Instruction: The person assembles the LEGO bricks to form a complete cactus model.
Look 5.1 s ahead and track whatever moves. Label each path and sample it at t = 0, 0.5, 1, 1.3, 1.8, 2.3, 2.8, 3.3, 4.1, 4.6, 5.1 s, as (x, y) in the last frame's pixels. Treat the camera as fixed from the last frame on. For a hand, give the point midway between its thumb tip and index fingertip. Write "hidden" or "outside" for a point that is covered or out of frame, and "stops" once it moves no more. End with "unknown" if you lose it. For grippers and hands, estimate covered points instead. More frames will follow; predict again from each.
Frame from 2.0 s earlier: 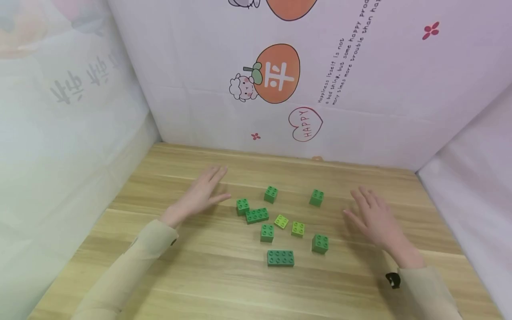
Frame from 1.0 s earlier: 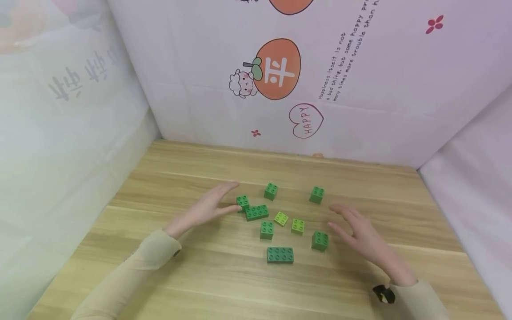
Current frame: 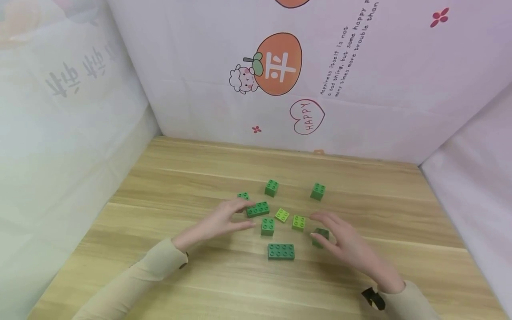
green square brick: (268, 227) (268, 227) (268, 227) (268, 227) (268, 227) (267, 226) (268, 227) (267, 227) (268, 233) (267, 238) (270, 243)
dark green long brick: (281, 252) (281, 252) (281, 252) (281, 252) (281, 252) (280, 251) (280, 252) (281, 252) (284, 240) (282, 236) (280, 235)
left hand: (260, 215) (264, 222) (267, 225) (267, 224) (268, 224) (270, 224) (271, 224) (271, 226) (271, 232) (272, 236) (272, 238)
right hand: (316, 226) (307, 236) (298, 246) (294, 248) (292, 251) (289, 253) (289, 253) (290, 254) (293, 242) (291, 238) (289, 237)

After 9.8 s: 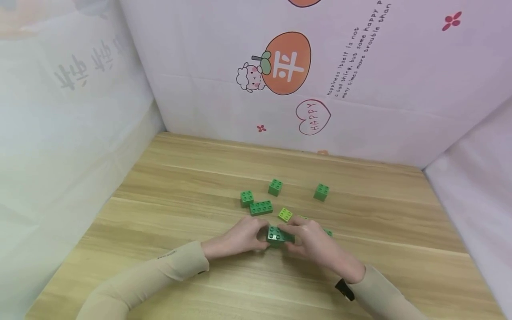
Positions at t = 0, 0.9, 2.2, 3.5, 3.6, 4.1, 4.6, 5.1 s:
right hand: (287, 235) (287, 235) (287, 237) (309, 216) (310, 216) (309, 220) stops

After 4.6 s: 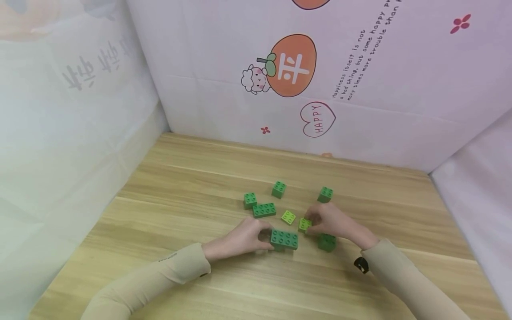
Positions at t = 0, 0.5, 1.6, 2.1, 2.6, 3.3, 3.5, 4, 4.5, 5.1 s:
lime green square brick: (305, 225) (305, 225) (305, 221) (301, 221) (296, 226) (284, 233) (283, 233) (280, 234) stops
right hand: (311, 226) (311, 226) (310, 221) (306, 222) (300, 226) (288, 233) (288, 234) (285, 236) stops

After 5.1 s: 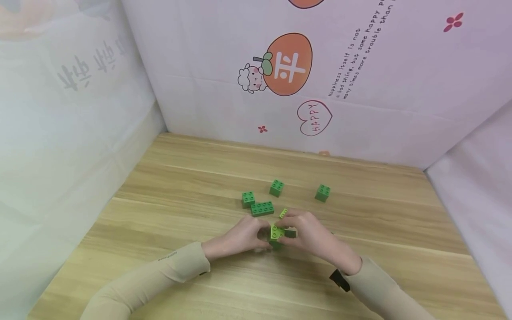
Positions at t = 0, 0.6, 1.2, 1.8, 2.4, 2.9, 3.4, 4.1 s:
left hand: (278, 241) (278, 242) (278, 242) (278, 242) (278, 242) (275, 239) (260, 221) (260, 209)
right hand: (281, 234) (281, 234) (281, 234) (284, 234) (292, 237) stops

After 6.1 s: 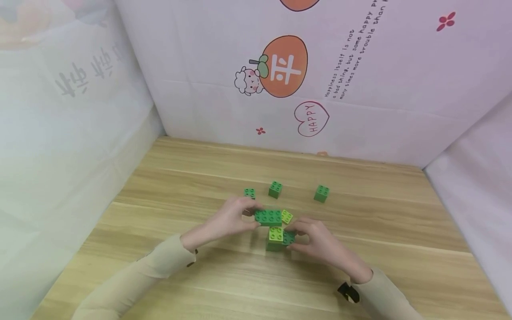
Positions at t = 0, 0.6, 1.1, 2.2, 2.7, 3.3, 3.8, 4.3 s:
green long brick: (268, 218) (269, 227) stops
left hand: (267, 218) (268, 226) (268, 230) (273, 231) stops

